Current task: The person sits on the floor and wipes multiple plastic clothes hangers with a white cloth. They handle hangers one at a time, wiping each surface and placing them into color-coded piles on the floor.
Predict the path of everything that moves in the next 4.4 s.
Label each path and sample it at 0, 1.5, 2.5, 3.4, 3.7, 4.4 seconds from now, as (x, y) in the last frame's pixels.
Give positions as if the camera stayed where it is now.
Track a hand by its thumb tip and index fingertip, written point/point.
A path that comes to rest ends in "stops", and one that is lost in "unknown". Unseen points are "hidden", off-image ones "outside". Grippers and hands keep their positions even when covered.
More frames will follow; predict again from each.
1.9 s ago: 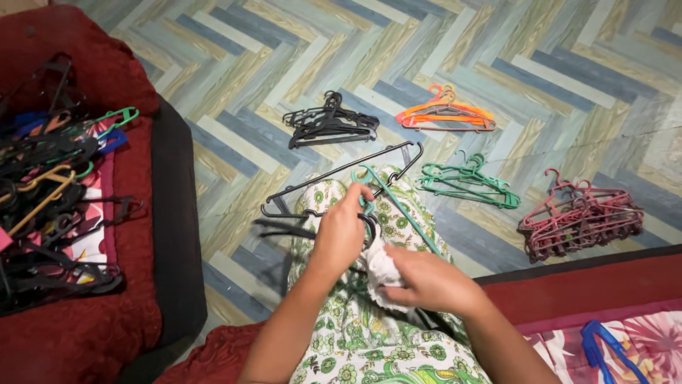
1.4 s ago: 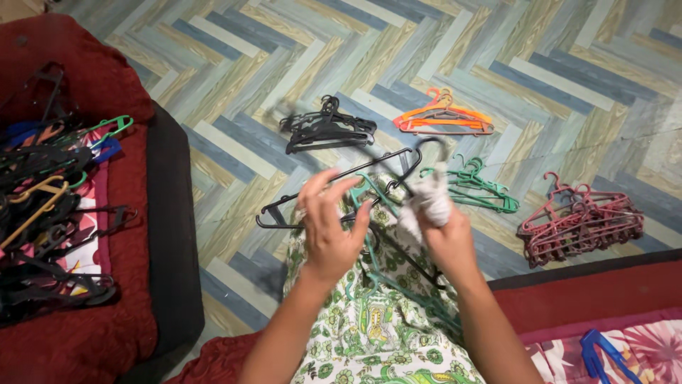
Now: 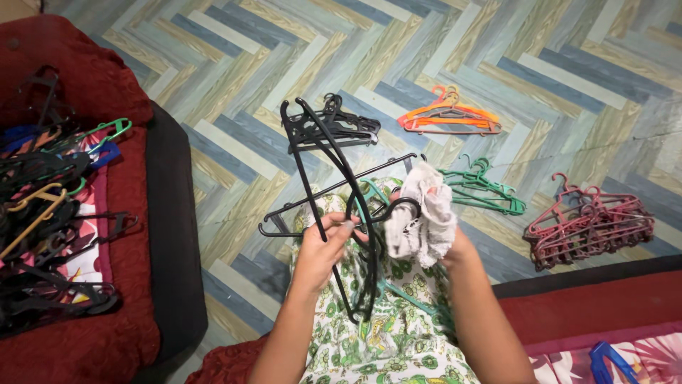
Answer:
white cloth: (422, 217) (403, 217) (408, 221) (408, 217) (417, 204) (431, 199)
thick black plastic hanger: (341, 208) (330, 210) (360, 222) (365, 231) (366, 230) (341, 243)
left hand: (347, 223)/(354, 220) (340, 225)/(342, 224) (358, 253)/(354, 243) (356, 256)/(348, 254) (361, 253)/(359, 230) (390, 243)/(374, 240)
right hand: (431, 195)/(402, 194) (392, 213)/(386, 200) (389, 234)/(380, 203) (414, 189)/(386, 197) (423, 179)/(399, 175) (459, 181)/(427, 163)

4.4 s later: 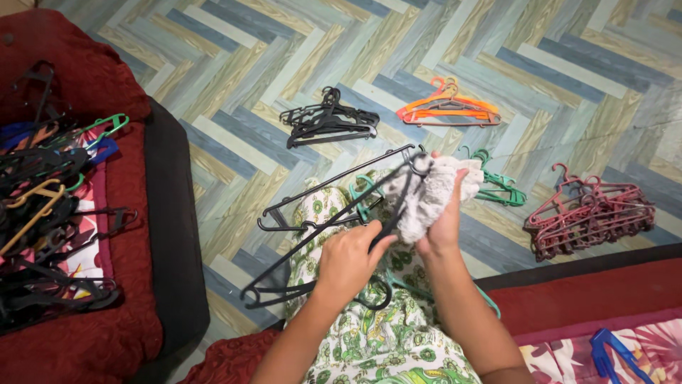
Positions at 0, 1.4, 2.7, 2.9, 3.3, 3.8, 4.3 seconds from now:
white cloth: (432, 195) (420, 196) (382, 213) (409, 193) (384, 219) (399, 200) (432, 193)
thick black plastic hanger: (341, 240) (281, 193) (355, 134) (392, 156) (365, 192) (361, 210) (355, 215)
left hand: (391, 240)/(374, 237) (333, 216)/(353, 187) (345, 210)/(338, 195) (365, 224)/(358, 212) (338, 210)/(340, 216) (338, 215)/(338, 216) (335, 216)/(329, 218)
right hand: (460, 177)/(428, 159) (422, 181)/(406, 172) (378, 205)/(375, 191) (406, 178)/(401, 167) (384, 202)/(378, 193) (404, 185)/(392, 184) (440, 174)/(426, 171)

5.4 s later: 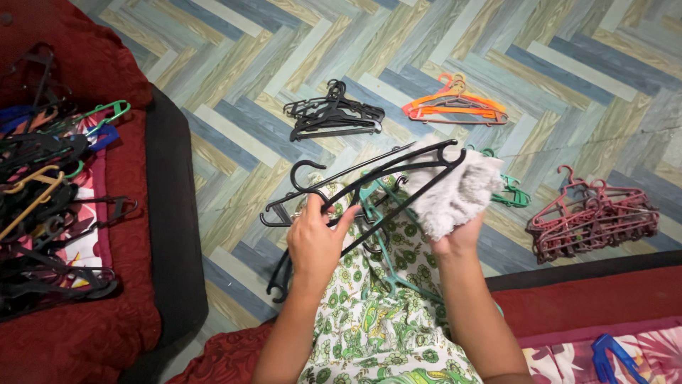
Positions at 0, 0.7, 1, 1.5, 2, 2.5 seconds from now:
white cloth: (453, 190) (383, 197) (382, 197) (356, 222) (382, 208) (449, 181)
thick black plastic hanger: (357, 208) (350, 217) (352, 215) (360, 202) (373, 177) (433, 160)
left hand: (358, 210)/(326, 211) (352, 213)/(321, 213) (352, 222)/(328, 214) (343, 227)/(331, 207) (361, 222)/(353, 199) (386, 230)/(376, 223)
right hand: (479, 176)/(455, 155) (395, 196)/(395, 179) (398, 200)/(395, 180) (367, 227)/(359, 210) (372, 214)/(390, 187) (437, 169)/(445, 156)

